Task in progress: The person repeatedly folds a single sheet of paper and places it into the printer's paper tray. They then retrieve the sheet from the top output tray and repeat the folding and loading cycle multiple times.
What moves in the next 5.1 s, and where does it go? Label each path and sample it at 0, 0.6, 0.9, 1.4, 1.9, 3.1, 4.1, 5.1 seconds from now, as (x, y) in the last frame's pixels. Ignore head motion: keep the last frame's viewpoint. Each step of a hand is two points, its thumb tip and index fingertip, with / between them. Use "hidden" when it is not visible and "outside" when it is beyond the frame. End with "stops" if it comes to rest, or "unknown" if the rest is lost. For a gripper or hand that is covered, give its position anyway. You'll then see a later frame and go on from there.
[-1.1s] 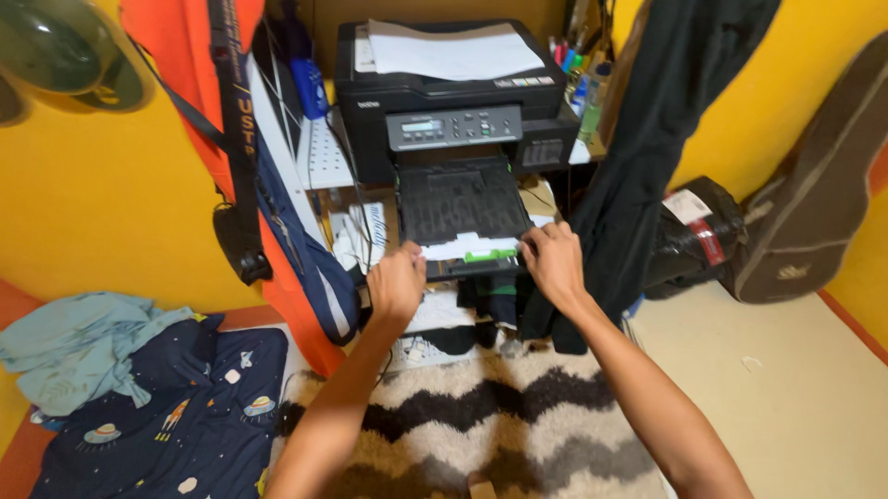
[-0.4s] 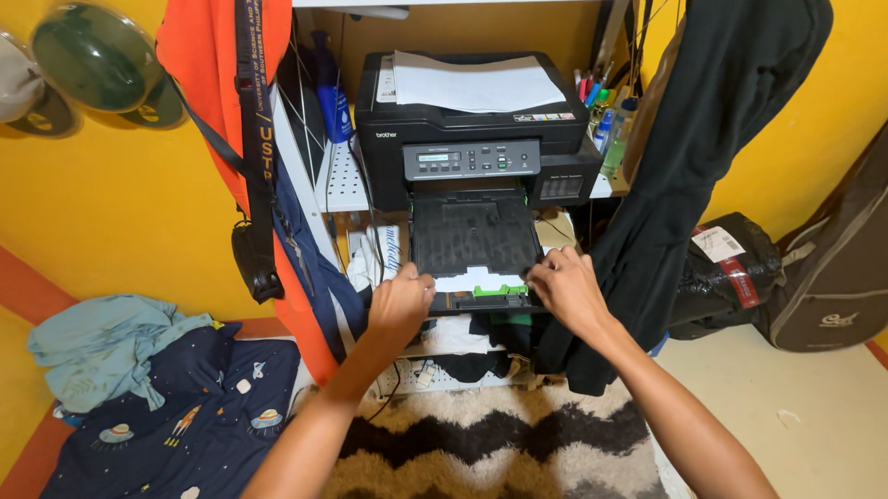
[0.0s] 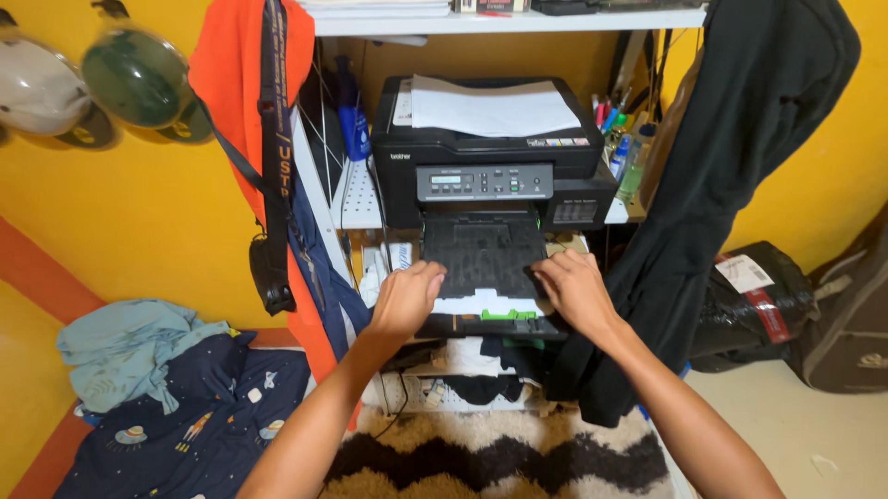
white sheet of paper: (491, 108) (491, 108) (486, 114) (480, 123) (477, 120) (473, 123) (456, 317) (498, 391)
left hand: (440, 276)/(439, 275) (440, 183)/(445, 174) (415, 138)/(418, 129) (423, 129)/(417, 119) (406, 129)/(415, 104) (447, 147)/(448, 159) (390, 324)/(407, 307) (434, 366)/(444, 348)
right hand: (539, 277)/(536, 270) (546, 166)/(546, 161) (558, 130)/(559, 120) (539, 138)/(545, 119) (556, 134)/(550, 118) (554, 153)/(543, 150) (498, 335)/(507, 304) (560, 377)/(548, 368)

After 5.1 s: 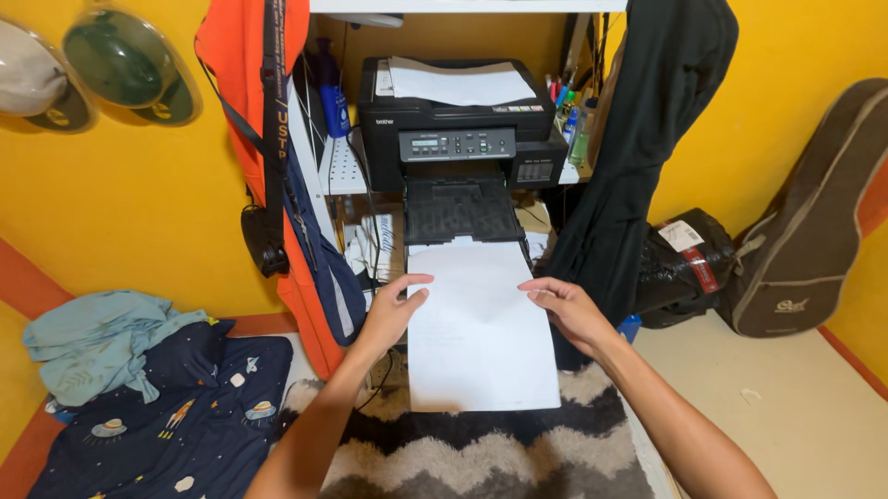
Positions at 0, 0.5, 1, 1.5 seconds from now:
white sheet of paper: (479, 326) (488, 315) (482, 308) (472, 295)
right hand: (531, 296)/(521, 291) (538, 283)/(525, 280) (531, 274)/(519, 273) (515, 265)/(509, 256)

